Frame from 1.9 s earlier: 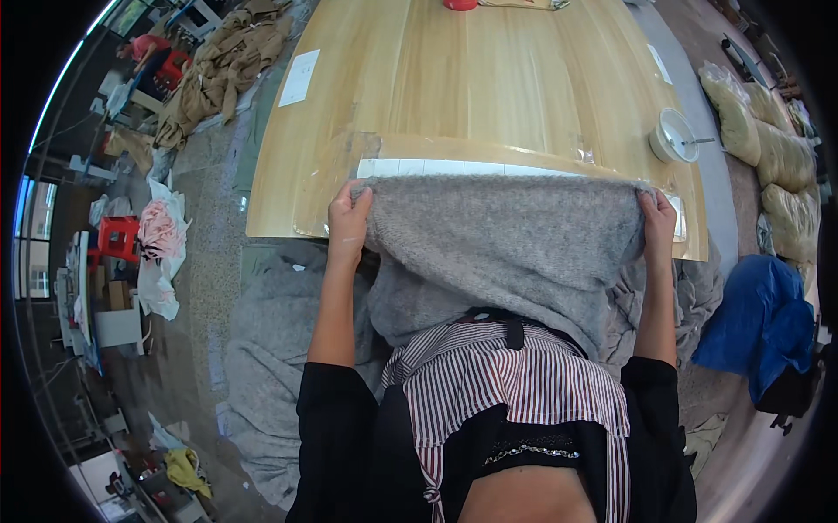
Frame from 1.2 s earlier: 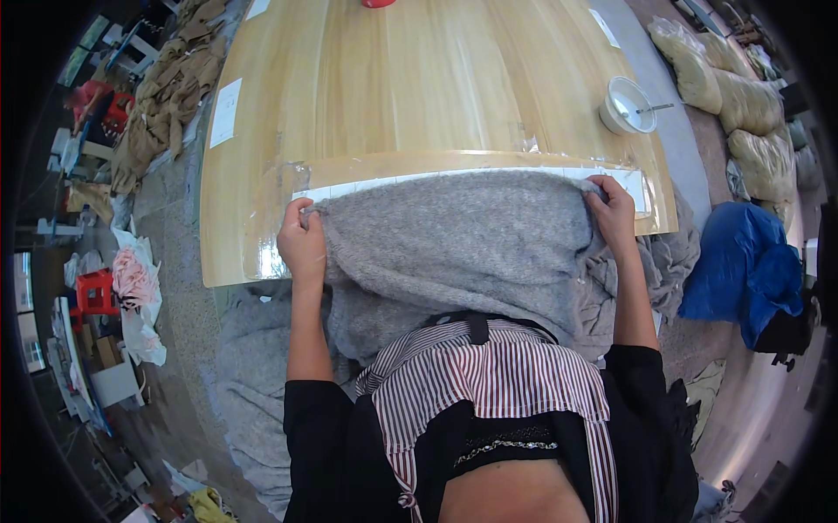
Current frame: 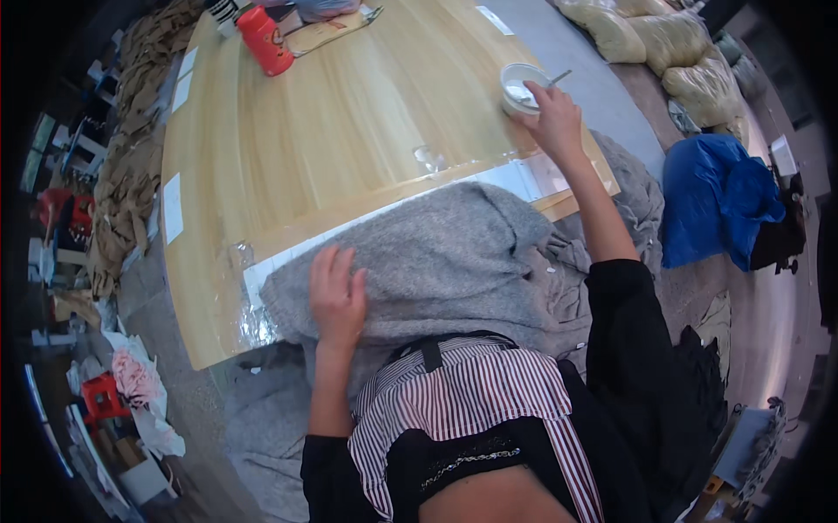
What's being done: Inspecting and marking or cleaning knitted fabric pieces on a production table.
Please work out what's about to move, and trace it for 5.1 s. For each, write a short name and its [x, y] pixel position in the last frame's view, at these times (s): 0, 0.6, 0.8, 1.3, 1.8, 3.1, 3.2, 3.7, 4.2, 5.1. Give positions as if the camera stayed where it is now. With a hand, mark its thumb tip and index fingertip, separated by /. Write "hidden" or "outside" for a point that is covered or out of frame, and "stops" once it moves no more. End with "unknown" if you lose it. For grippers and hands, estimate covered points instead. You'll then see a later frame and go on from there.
grey knitted fabric piece: [426, 268] [401, 281] stops
thin marking brush: [521, 95] [555, 83] [559, 103] [395, 202] [379, 205] [294, 246] [293, 237] [301, 219] [313, 232] [323, 250]
left hand: [357, 276]/[347, 258] [415, 278]/[397, 251] [415, 279]/[396, 252] [414, 277]/[398, 254] [408, 272]/[398, 254] [411, 274]/[401, 261] [410, 273]/[401, 261] [330, 277]/[321, 270] [300, 277]/[306, 273] [309, 278]/[313, 277]
right hand: [521, 111]/[530, 90] [560, 77]/[551, 80] [576, 94]/[562, 97] [405, 182]/[397, 194] [391, 182]/[384, 195] [295, 235]/[305, 240] [296, 225]/[304, 231] [310, 192]/[312, 204] [329, 196]/[326, 211] [346, 207]/[343, 221]

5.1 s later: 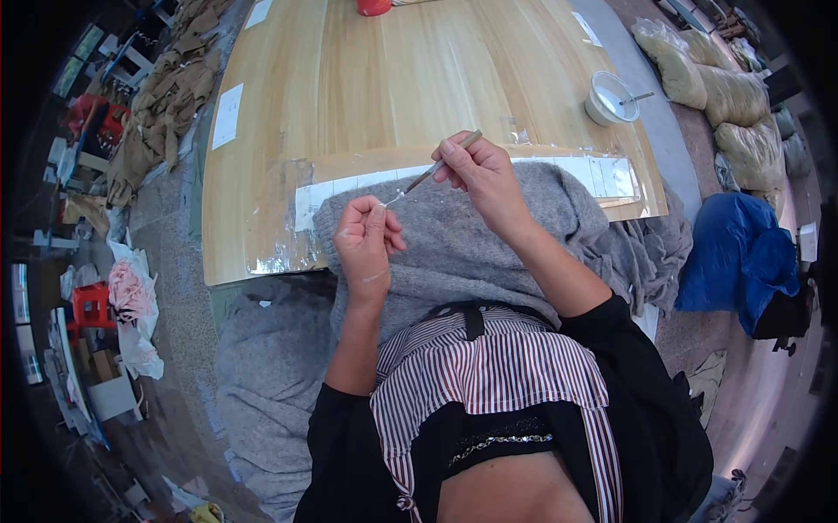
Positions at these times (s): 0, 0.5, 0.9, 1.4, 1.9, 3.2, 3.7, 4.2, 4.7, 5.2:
grey knitted fabric piece: [445, 245] [445, 245] [445, 245] [445, 245] [445, 245] [445, 245] [443, 198] [426, 157] [419, 110] [424, 85]
thin marking brush: [433, 169] [471, 163] [461, 158] [479, 167] [487, 166] [604, 101] stops
left hand: [379, 206]/[383, 207] [390, 229]/[396, 235] [397, 227]/[404, 236] [405, 213]/[401, 200] [418, 205]/[414, 188] [343, 284]/[336, 280] [286, 116]/[383, 66] [272, 30]/[283, 27] [323, 137]/[313, 143] [307, 149]/[302, 147]
right hand: [447, 143]/[437, 157] [471, 151]/[467, 160] [461, 140]/[460, 150] [488, 150]/[478, 163] [505, 149]/[492, 159] [606, 163]/[624, 140] [478, 289]/[502, 222] [461, 144]/[461, 142] [414, 177]/[402, 148] [493, 144]/[491, 125]

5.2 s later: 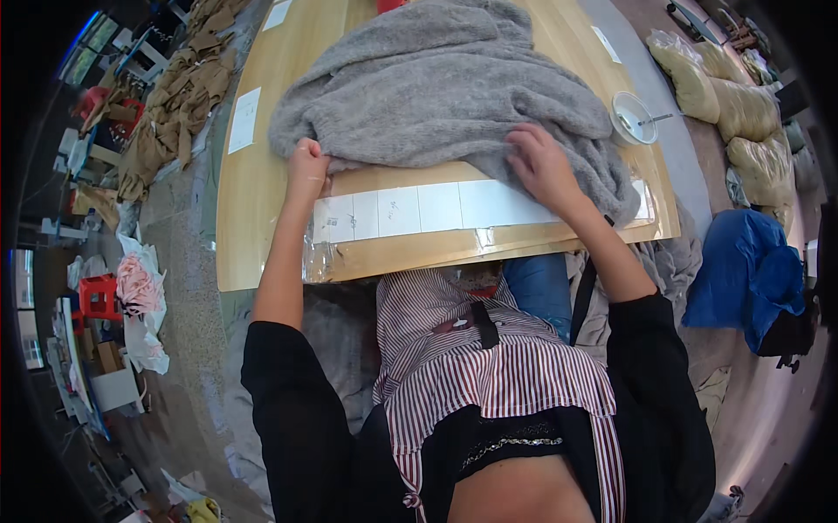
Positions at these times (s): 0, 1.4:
grey knitted fabric piece: [445, 98] [475, 127]
left hand: [325, 159]/[320, 156] [350, 217]/[350, 211]
right hand: [513, 163]/[512, 144] [602, 204]/[607, 188]

